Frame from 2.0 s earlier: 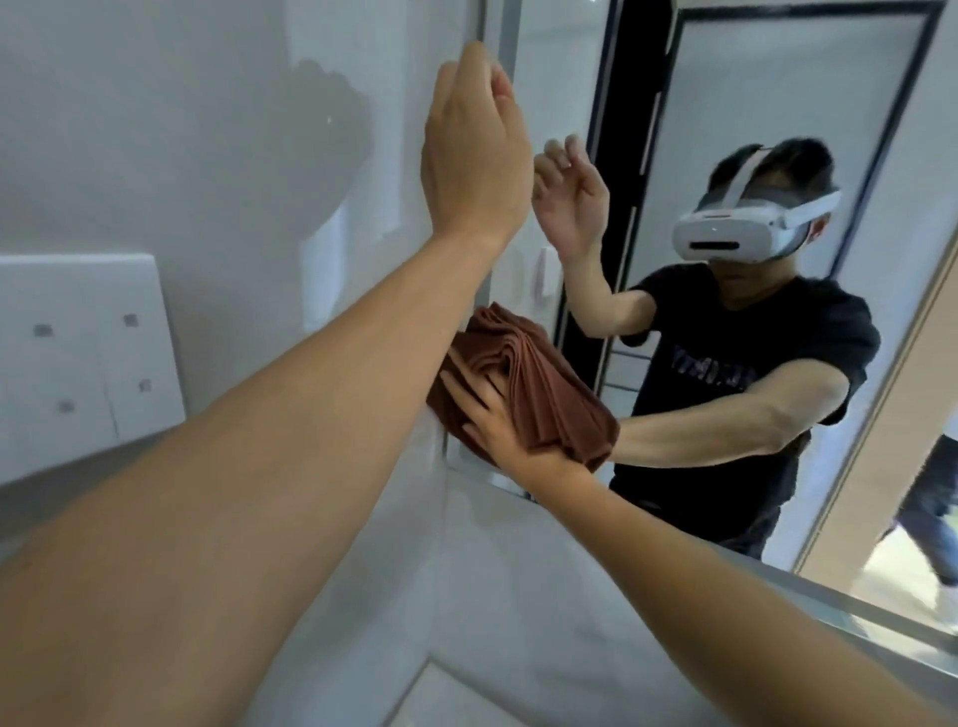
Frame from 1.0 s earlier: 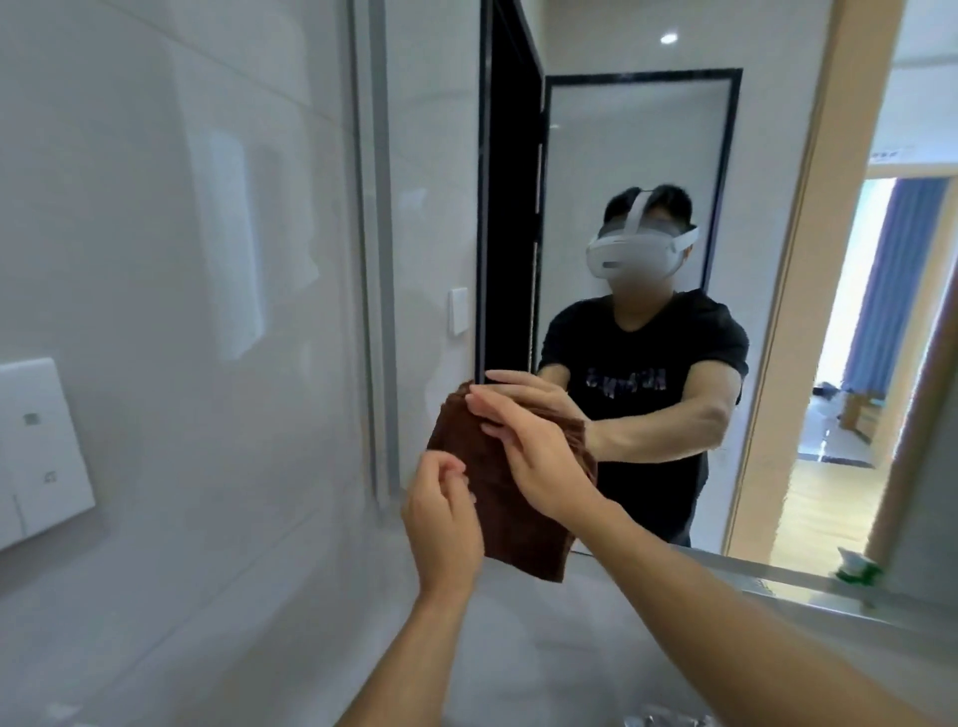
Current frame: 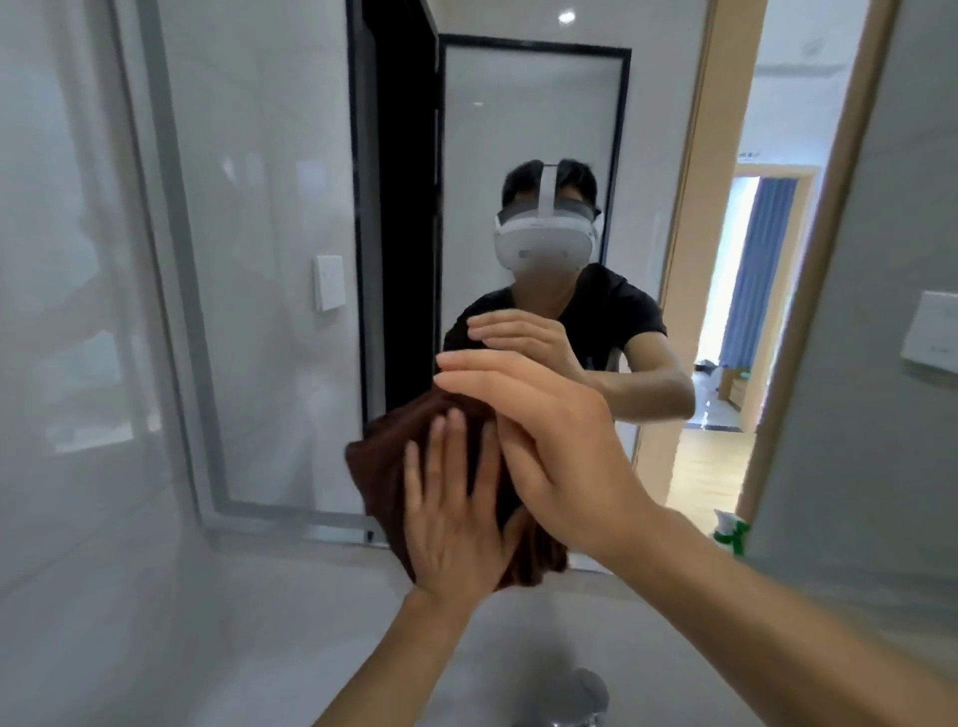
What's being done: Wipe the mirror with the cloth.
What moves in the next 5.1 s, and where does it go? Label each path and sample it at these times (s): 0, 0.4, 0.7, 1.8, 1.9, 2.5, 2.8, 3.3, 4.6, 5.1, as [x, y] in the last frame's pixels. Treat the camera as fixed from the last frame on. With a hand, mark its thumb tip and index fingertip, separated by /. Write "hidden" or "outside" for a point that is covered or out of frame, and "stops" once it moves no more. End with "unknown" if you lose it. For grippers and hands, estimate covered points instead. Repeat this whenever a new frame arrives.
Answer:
brown cloth: [446, 487] [618, 190] [599, 93] outside outside outside outside outside outside outside
left hand: [521, 481]/[477, 419] [666, 175]/[690, 81] [618, 18]/outside outside outside outside outside outside outside outside
right hand: [502, 412]/[453, 378] [704, 137]/[699, 64] outside outside outside outside outside outside outside outside

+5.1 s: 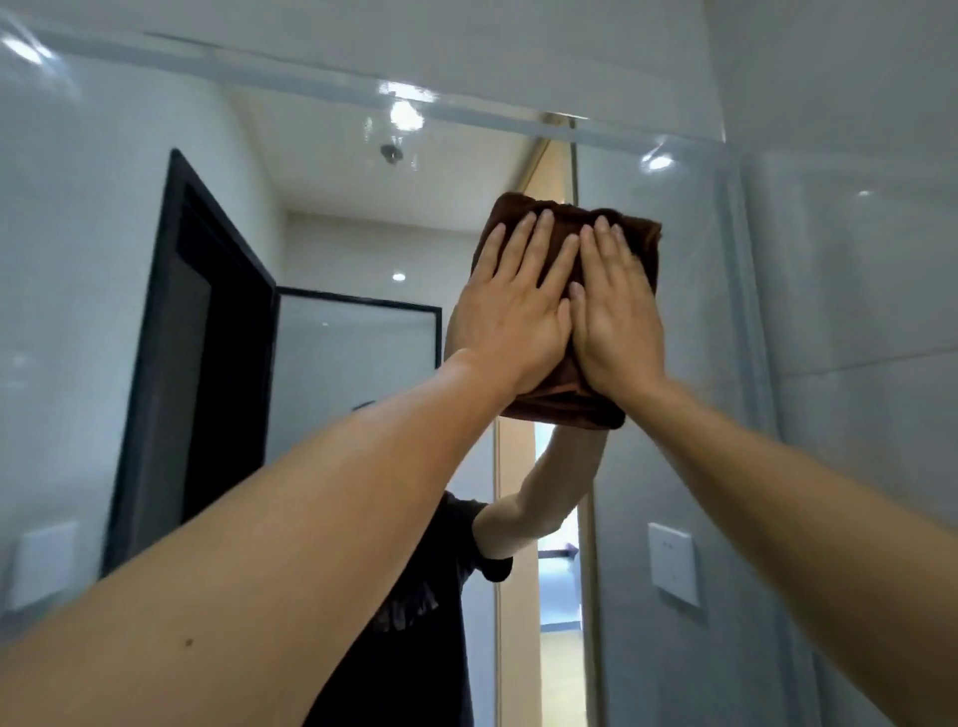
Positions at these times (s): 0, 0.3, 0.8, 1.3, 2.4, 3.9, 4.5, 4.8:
brown cloth: [569, 315] [303, 271] outside outside [704, 622] outside outside outside
left hand: [567, 291]/[564, 228] [286, 239]/[279, 167] outside outside [702, 619]/[688, 543] outside outside outside/[655, 714]
right hand: [577, 280]/[594, 225] [303, 226]/[322, 161] outside [18, 444]/[43, 359] [718, 598]/[725, 533] outside outside/[778, 724] outside/[780, 724]

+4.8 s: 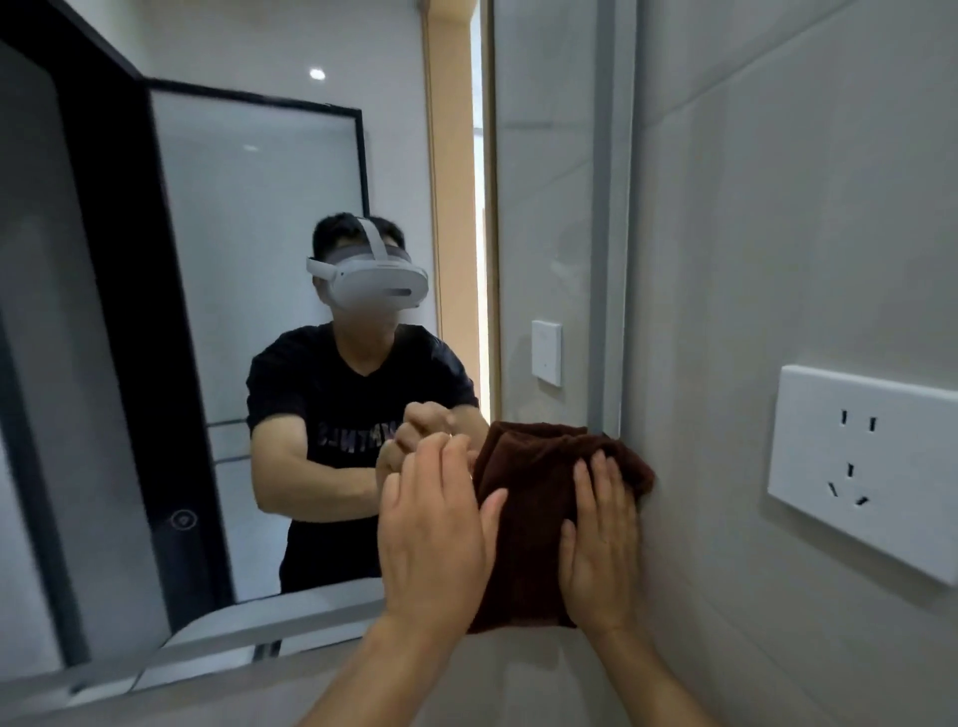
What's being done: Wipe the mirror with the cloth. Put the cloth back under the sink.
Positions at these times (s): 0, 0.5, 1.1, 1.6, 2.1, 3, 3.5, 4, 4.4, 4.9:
brown cloth: [536, 525] [553, 535] [341, 620] hidden hidden hidden hidden hidden hidden hidden
left hand: [500, 489]/[464, 449] [518, 439]/[517, 434] [348, 360]/[347, 330] unknown
right hand: [571, 514]/[588, 456] [568, 515]/[588, 449] [443, 457]/[442, 386] unknown

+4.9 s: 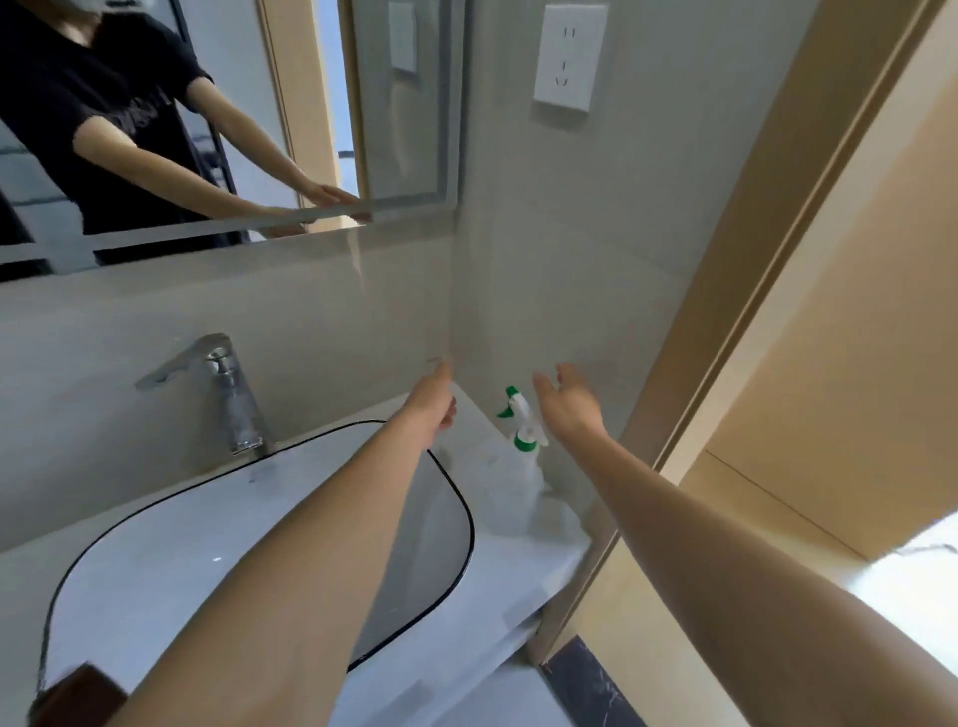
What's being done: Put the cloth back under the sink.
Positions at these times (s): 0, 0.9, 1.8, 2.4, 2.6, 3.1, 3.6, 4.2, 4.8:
white spray bottle with green trigger: [516, 468] [503, 430] outside outside outside [4, 78] [19, 88] outside outside
left hand: [445, 356]/[458, 386] [455, 378]/[491, 429] outside unknown
right hand: [539, 373]/[556, 368] [486, 452]/[512, 419] outside outside outside outside outside outside outside

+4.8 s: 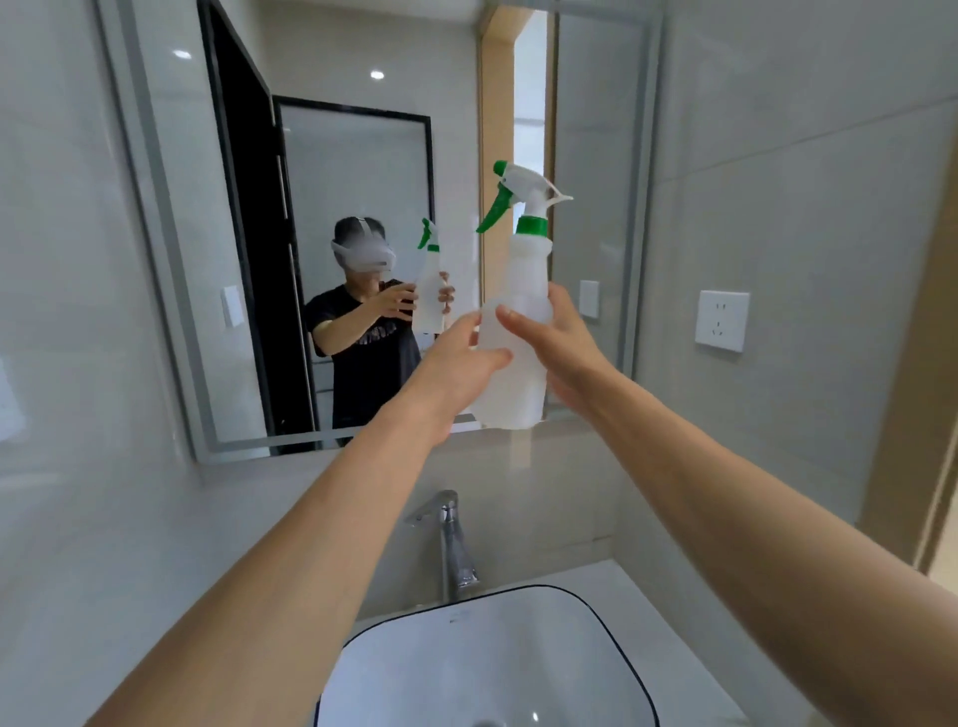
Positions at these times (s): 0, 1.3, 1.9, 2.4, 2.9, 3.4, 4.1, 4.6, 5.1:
white spray bottle with green trigger: [516, 315] [632, 401] outside outside outside outside outside outside outside
left hand: [507, 347]/[501, 311] [506, 421]/[451, 392] outside outside outside outside outside outside outside
right hand: [496, 310]/[520, 289] [495, 385]/[482, 364] outside outside outside outside outside outside outside

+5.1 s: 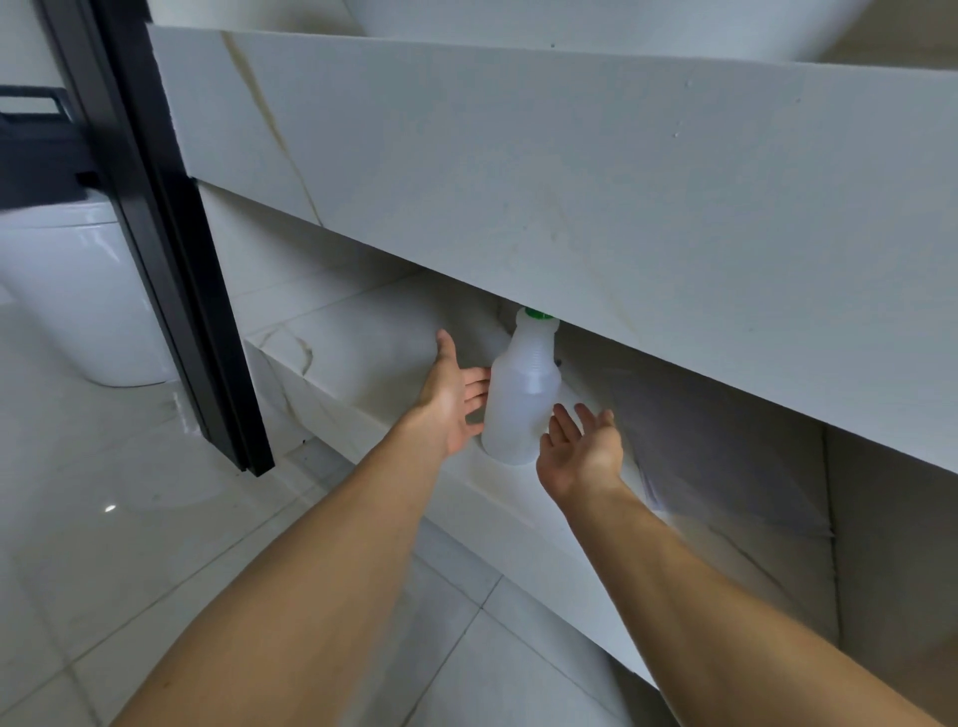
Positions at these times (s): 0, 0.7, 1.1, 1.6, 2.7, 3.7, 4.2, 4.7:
brown cloth: outside outside outside outside outside outside outside [119, 316]
left hand: [443, 331]/[495, 375] [418, 356]/[485, 385] [409, 354]/[470, 383] [223, 307]/[316, 325] outside outside outside outside
right hand: [599, 413]/[568, 406] [595, 424]/[561, 413] [606, 415]/[571, 403] [463, 348]/[418, 334] outside outside outside [179, 221]/[99, 232]

